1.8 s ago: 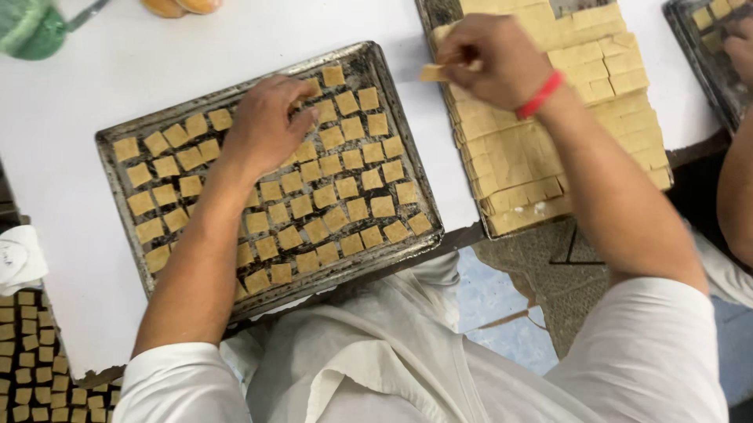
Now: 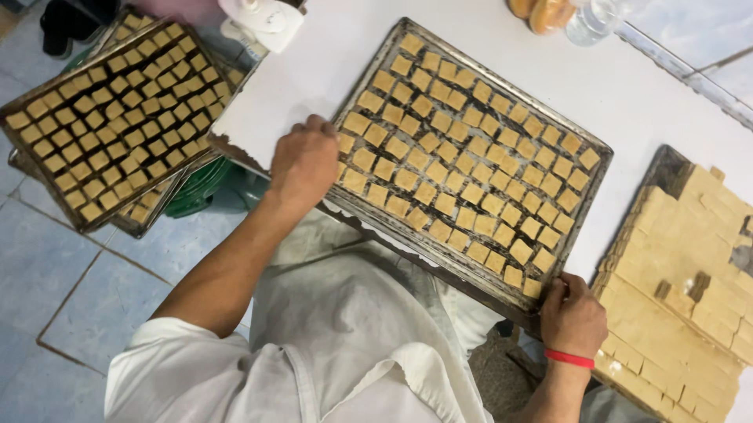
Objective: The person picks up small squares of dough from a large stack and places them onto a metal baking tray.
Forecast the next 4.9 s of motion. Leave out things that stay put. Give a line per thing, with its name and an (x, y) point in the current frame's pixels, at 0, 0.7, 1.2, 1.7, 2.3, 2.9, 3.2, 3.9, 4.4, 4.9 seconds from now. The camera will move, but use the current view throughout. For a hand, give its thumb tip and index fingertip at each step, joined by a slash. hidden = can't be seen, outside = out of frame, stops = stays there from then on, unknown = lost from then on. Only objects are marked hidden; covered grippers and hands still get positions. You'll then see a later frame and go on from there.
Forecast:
metal baking tray filled with dough squares: (465, 170) (491, 176) (324, 197) (139, 244) (194, 201) (177, 156) (165, 150) stops
small dough square: hidden hidden hidden hidden hidden hidden hidden (598, 222) (575, 261) (558, 256)
left hand: (331, 143)/(326, 137) (344, 120)/(347, 153) (144, 226)/(175, 227) (35, 368)/(78, 371) (130, 301)/(156, 305) (157, 266)/(111, 271) (227, 228)/(194, 211) (533, 193)/(563, 162) (545, 224)/(575, 187) (559, 222)/(564, 181)

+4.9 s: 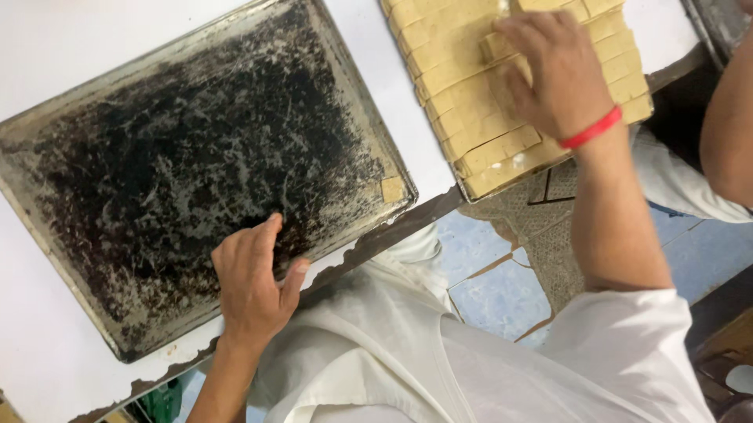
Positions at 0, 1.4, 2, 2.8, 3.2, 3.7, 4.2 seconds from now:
small stack of dough strips: (499, 45) (285, 220) (276, 217) (320, 169) (320, 169) (346, 157) (341, 155)
left hand: (306, 260)/(275, 215) (285, 225)/(283, 217) (287, 223)/(282, 216) (327, 237)/(313, 216) (329, 234)/(309, 208) (337, 168)/(335, 151) (270, 190)/(266, 190)
right hand: (509, 73)/(496, 31) (300, 215)/(304, 199) (313, 212)/(306, 207) (344, 230)/(331, 204) (355, 218)/(342, 189) (368, 163)/(365, 151) (363, 152)/(362, 151)

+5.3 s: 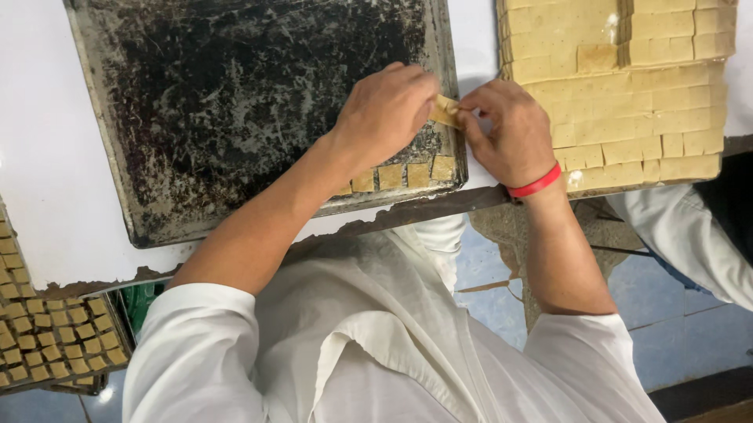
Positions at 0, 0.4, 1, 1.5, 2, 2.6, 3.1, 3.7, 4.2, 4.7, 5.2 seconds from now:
small dough square: hidden (364, 174) hidden hidden hidden hidden (366, 194) stops
small dough square: hidden (302, 173) hidden hidden (346, 206) stops
small dough square: hidden hidden hidden hidden (300, 188) (272, 191) (319, 212) stops
small dough square: hidden hidden hidden hidden (260, 191) (259, 193) (281, 208) stops
small dough square: hidden hidden hidden hidden hidden hidden hidden hidden hidden (413, 74) (281, 201)
small dough square: hidden hidden hidden hidden hidden hidden hidden hidden hidden (400, 73) (272, 201)
left hand: (425, 100)/(421, 98) (296, 173)/(291, 173) (384, 143)/(386, 125) (439, 95)/(443, 83) (262, 184)/(255, 184) (270, 208)/(255, 178) (212, 164)/(196, 138) (195, 142)/(189, 132) (299, 119)/(295, 118) (225, 135)/(226, 122) (257, 192)/(259, 178)
right hand: (469, 112)/(467, 108) (377, 169)/(371, 165) (478, 108)/(483, 86) (471, 112)/(479, 104) (321, 188)/(317, 179) (295, 202)/(287, 173) (599, 50)/(611, 18) (634, 59)/(651, 53) unknown

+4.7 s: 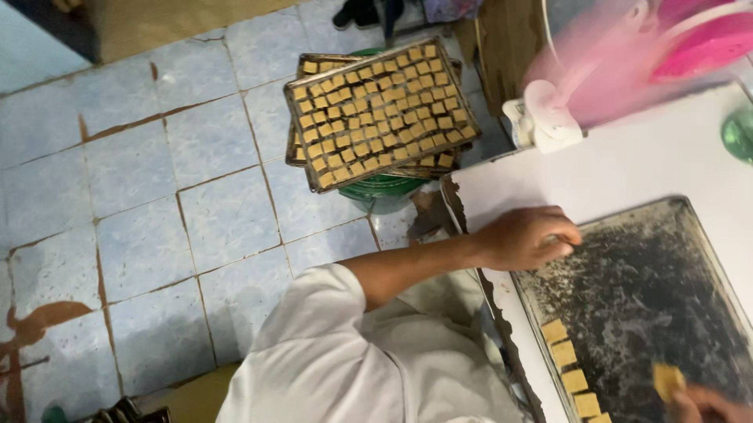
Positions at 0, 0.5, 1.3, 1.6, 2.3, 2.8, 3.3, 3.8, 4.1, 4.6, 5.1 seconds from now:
small dough square: (669, 385) (546, 307) (533, 270) (512, 279) stops
small dough square: (665, 374) (544, 300) (523, 254) (503, 260) stops
small stack of dough strips: hidden hidden hidden hidden hidden hidden hidden outside outside outside (621, 289)
left hand: (570, 249)/(575, 245) (556, 291)/(557, 285) (534, 248)/(534, 243) (522, 231)/(538, 214) (493, 173)/(499, 166) (499, 178)/(503, 167) (496, 175)/(502, 165) (505, 173)/(508, 164) (509, 175)/(510, 166) (521, 177)/(524, 170) (546, 191)/(549, 182)
right hand: (680, 375)/(682, 379) (557, 302)/(565, 293) (525, 277)/(548, 257) (537, 282)/(566, 264) outside outside outside outside outside outside (628, 292)/(627, 279)

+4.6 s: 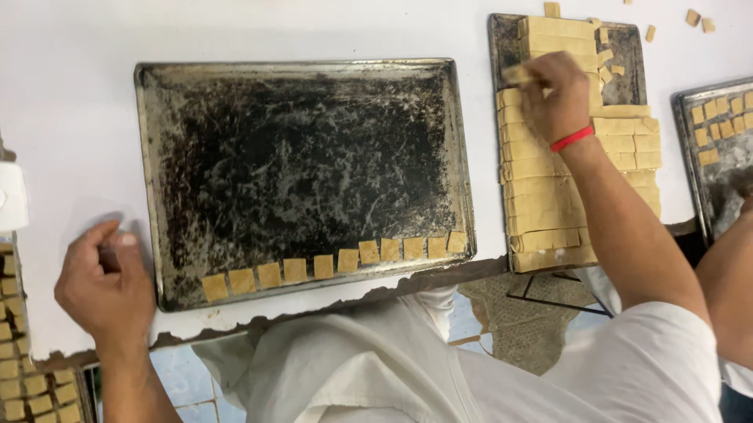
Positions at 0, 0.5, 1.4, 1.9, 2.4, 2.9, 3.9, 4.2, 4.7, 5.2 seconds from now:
small stack of dough strips: (518, 74) (292, 171) (260, 172) (243, 205) (243, 205) (243, 205) (266, 220) (295, 206) (306, 195) (277, 213)
small dough square: hidden hidden hidden (190, 258) (220, 282) (220, 254) (238, 272) stops
small dough square: hidden hidden hidden (249, 225) (246, 261) (242, 297) stops
left hand: (122, 240)/(116, 230) (152, 214)/(145, 203) (240, 160)/(239, 165) (160, 277)/(165, 277) (188, 291)/(189, 289) (197, 254)/(187, 246) (180, 289)/(178, 276) (194, 297)/(191, 284) (193, 299)/(193, 287) (179, 303)/(169, 288)
right hand: (527, 73)/(517, 71) (297, 165)/(286, 160) (284, 155)/(288, 157) (246, 228)/(247, 232) (232, 330)/(223, 330) (238, 254)/(232, 244) (290, 213)/(281, 198) (309, 200)/(314, 185) (318, 186)/(323, 171) (299, 202)/(306, 195)

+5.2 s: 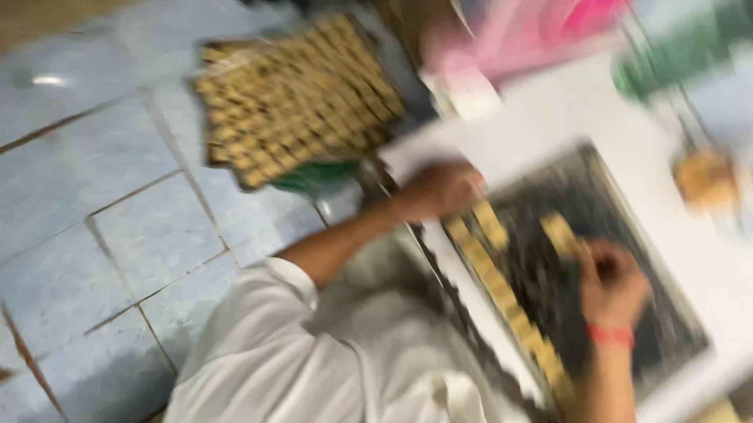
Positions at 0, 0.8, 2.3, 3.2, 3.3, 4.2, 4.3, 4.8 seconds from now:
small stack of dough strips: (559, 235) (588, 207) (588, 214) (609, 230) stops
small dough square: hidden hidden hidden hidden hidden (604, 244) (614, 282) hidden
left hand: (481, 197)/(481, 182) (529, 166)/(536, 159) (554, 209)/(569, 197) (557, 291)/(561, 282) (552, 287)/(560, 279) (582, 188)/(574, 187) (597, 217)/(592, 212) (580, 294)/(588, 294)
right hand: (582, 251)/(589, 254) (568, 239)/(584, 229) (567, 236)/(585, 232) (575, 311)/(584, 309) (568, 313)/(579, 309) (612, 254)/(605, 256) (624, 296)/(620, 294) (609, 342)/(607, 337)

